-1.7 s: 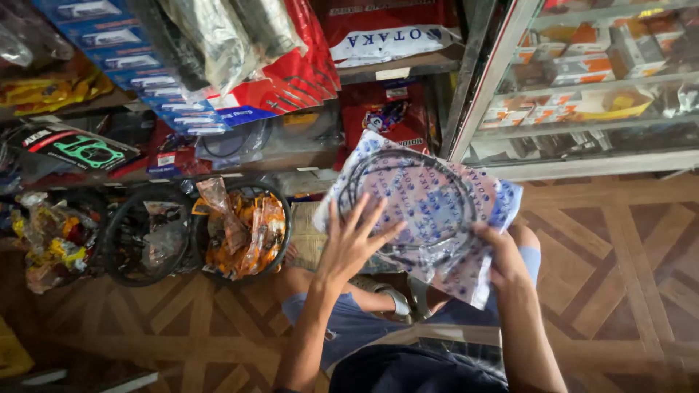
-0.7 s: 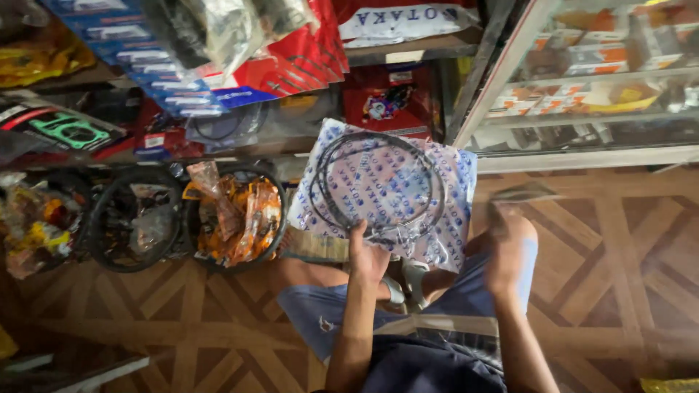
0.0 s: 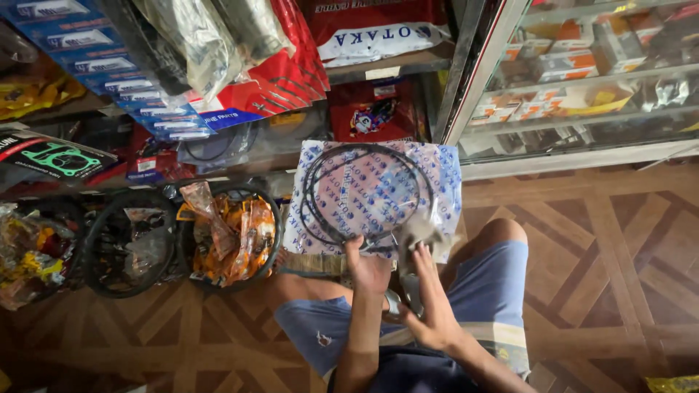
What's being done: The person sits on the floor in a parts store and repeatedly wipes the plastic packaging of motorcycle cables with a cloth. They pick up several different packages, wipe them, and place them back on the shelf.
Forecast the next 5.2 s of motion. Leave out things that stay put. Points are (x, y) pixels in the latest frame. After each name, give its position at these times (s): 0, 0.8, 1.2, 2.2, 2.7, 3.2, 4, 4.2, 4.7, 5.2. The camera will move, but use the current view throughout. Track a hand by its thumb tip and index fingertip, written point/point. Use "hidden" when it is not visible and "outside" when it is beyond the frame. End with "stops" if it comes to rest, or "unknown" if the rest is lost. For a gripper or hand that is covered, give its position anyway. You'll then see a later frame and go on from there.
red Otaka motorcycle cable package: (371, 200) (368, 203) (373, 199) (386, 201) (387, 200) (387, 204) (395, 220) (400, 222) (400, 229) (413, 227)
grey wiping cloth: (419, 242) (414, 242) (431, 238) (468, 205) (484, 167) (470, 174) (452, 182) (427, 149) (408, 162) (378, 197)
left hand: (361, 238)/(369, 216) (361, 241)/(370, 221) (367, 242)/(375, 218) (373, 248)/(382, 223) (386, 263)/(397, 231) (386, 267)/(392, 249) (393, 276)/(398, 251) (397, 278)/(399, 253) (395, 278)/(399, 273) (398, 269)/(402, 262)
right hand: (403, 309)/(413, 254) (392, 293)/(417, 244) (404, 292)/(425, 239) (444, 252)/(464, 199) (458, 214)/(474, 166) (440, 218)/(472, 170) (419, 222)/(442, 168) (407, 214)/(417, 154) (398, 240)/(393, 178) (366, 276)/(350, 236)

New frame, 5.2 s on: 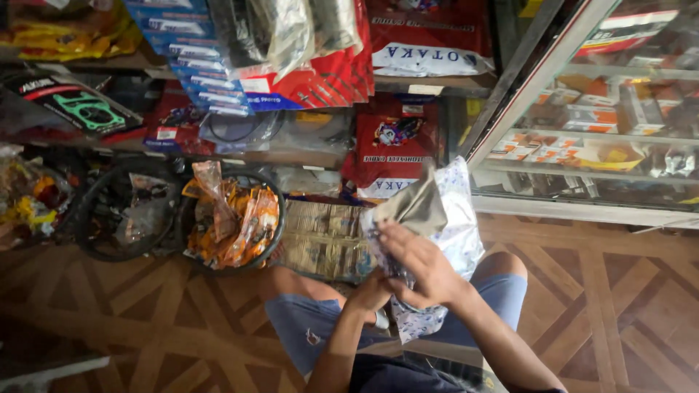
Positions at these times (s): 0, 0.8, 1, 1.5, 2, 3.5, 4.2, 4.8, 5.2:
red Otaka motorcycle cable package: (428, 246) (429, 253) (421, 255) (423, 261) (421, 227) (426, 239) (406, 233) (425, 216) (440, 221)
grey wiping cloth: (413, 207) (423, 208) (430, 202) (379, 228) (399, 255) (391, 208) hidden hidden hidden
left hand: (407, 284)/(411, 278) (402, 283)/(402, 270) (402, 287)/(402, 277) (416, 263)/(426, 255) (360, 229)/(375, 222) (393, 242)/(399, 247) (403, 271)/(442, 256) (389, 284)/(372, 240) (401, 265)/(398, 233)
right hand: (386, 281)/(379, 240) (420, 229)/(425, 193) (428, 218)/(443, 177) (379, 262)/(364, 223) (388, 291)/(371, 256) (392, 242)/(388, 202) (484, 237)/(458, 233) (483, 270)/(479, 247) (487, 294)/(482, 283)

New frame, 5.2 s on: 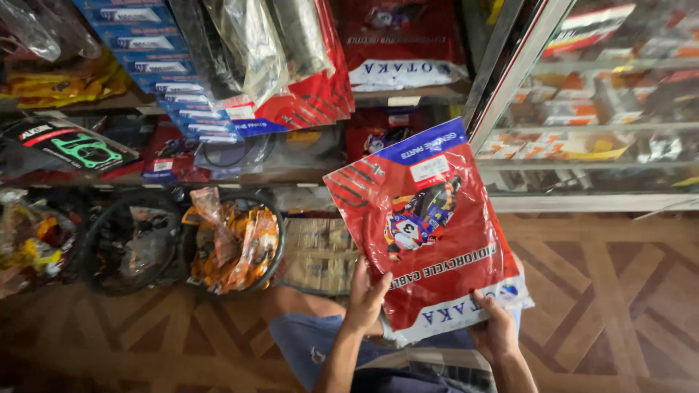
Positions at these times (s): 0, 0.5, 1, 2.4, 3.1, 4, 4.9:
red Otaka motorcycle cable package: (426, 229) (441, 134) (409, 20) (406, 47) stops
red Otaka motorcycle cable package: (377, 133) (377, 133) (377, 133) (377, 133) (374, 157) (385, 169) (402, 227)
grey wiping cloth: hidden (458, 256) (419, 146) hidden hidden (432, 226) (471, 232)
left hand: (390, 276)/(385, 245) (393, 166)/(382, 132) (340, 208)/(365, 209) (356, 292)/(371, 281) (368, 333)/(353, 327) (350, 267)/(360, 258) (374, 254)/(369, 243)
right hand: (481, 298)/(476, 287) (472, 210)/(474, 211) (416, 88)/(425, 80) (412, 91)/(412, 79) (404, 184)/(418, 178) (421, 198)/(414, 194) (484, 199)/(460, 211)

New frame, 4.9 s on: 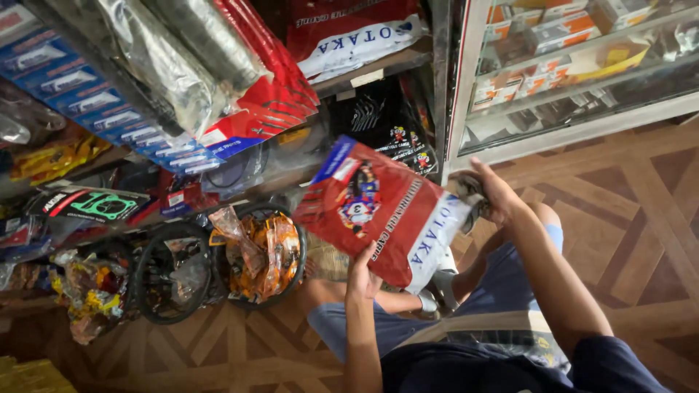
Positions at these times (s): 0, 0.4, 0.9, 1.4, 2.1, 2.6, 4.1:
red Otaka motorcycle cable package: (382, 213) (362, 216) (361, 208) (365, 206) (356, 215) (376, 215) (381, 215)
grey wiping cloth: (470, 194) (473, 187) (400, 226) (384, 227) (390, 246) (421, 236) (401, 182)
left hand: (374, 241)/(368, 230) (367, 248)/(362, 237) (365, 240)/(365, 232) (374, 238)/(379, 232) (380, 247)/(386, 246) (382, 254)/(392, 249) (397, 263)/(397, 248)
right hand: (475, 157)/(455, 175) (476, 183)/(482, 154) (414, 239)/(410, 201) (400, 250)/(393, 215) (409, 269)/(400, 235) (404, 275)/(398, 248) (387, 240)/(379, 194)

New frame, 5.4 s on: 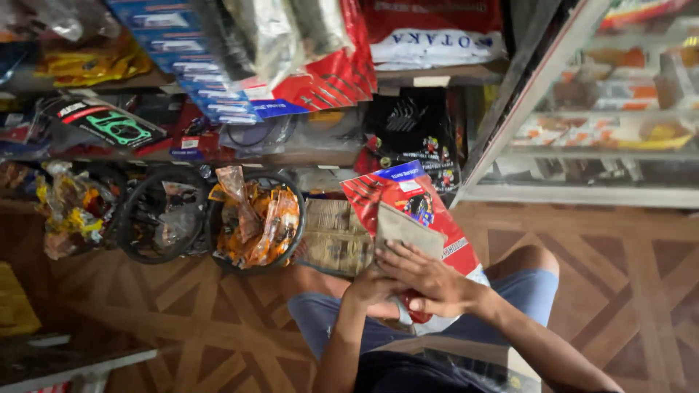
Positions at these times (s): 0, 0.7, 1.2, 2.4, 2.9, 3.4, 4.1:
red Otaka motorcycle cable package: (415, 240) (425, 238) (398, 222) (409, 235) (413, 245) stops
grey wiping cloth: (406, 238) (403, 214) (436, 265) (449, 214) (447, 205) (449, 206) (439, 201)
left hand: (402, 285)/(406, 266) (411, 296)/(416, 275) (394, 263)/(397, 254) (404, 287)/(408, 261) (408, 293)/(416, 266) (407, 295)/(417, 274) (402, 291)/(410, 278)
right hand: (414, 309)/(379, 265) (382, 280)/(370, 229) (413, 320)/(408, 284) (446, 243)/(458, 204) (439, 235)/(449, 194) (441, 230)/(454, 187) (416, 257)/(417, 209)

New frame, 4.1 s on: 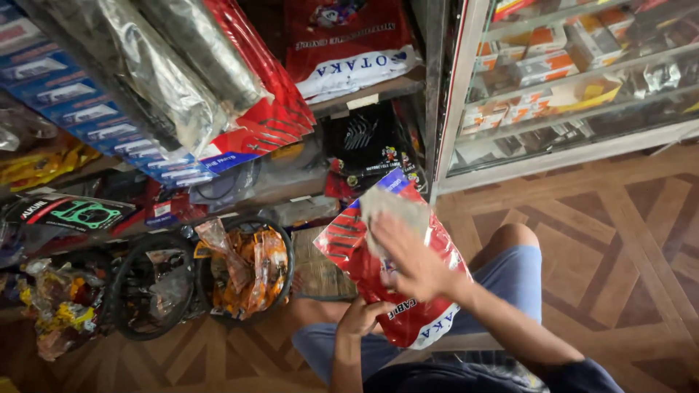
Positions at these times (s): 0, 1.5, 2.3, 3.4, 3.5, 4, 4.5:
red Otaka motorcycle cable package: (395, 260) (396, 266) (376, 227) (412, 235) (411, 233) (389, 244) (393, 236)
grey wiping cloth: (393, 216) (411, 211) (409, 275) hidden hidden (482, 237) (433, 260)
left hand: (390, 307)/(395, 291) (389, 309)/(394, 295) (364, 253)/(369, 244) (403, 290)/(337, 264) (379, 299)/(356, 284) (376, 283)/(373, 271) (391, 277)/(386, 266)
right hand: (385, 275)/(375, 228) (399, 254)/(391, 212) (395, 341)/(382, 296) (457, 241)/(463, 232) (462, 246)/(456, 230) (488, 234)/(488, 222) (433, 282)/(419, 253)

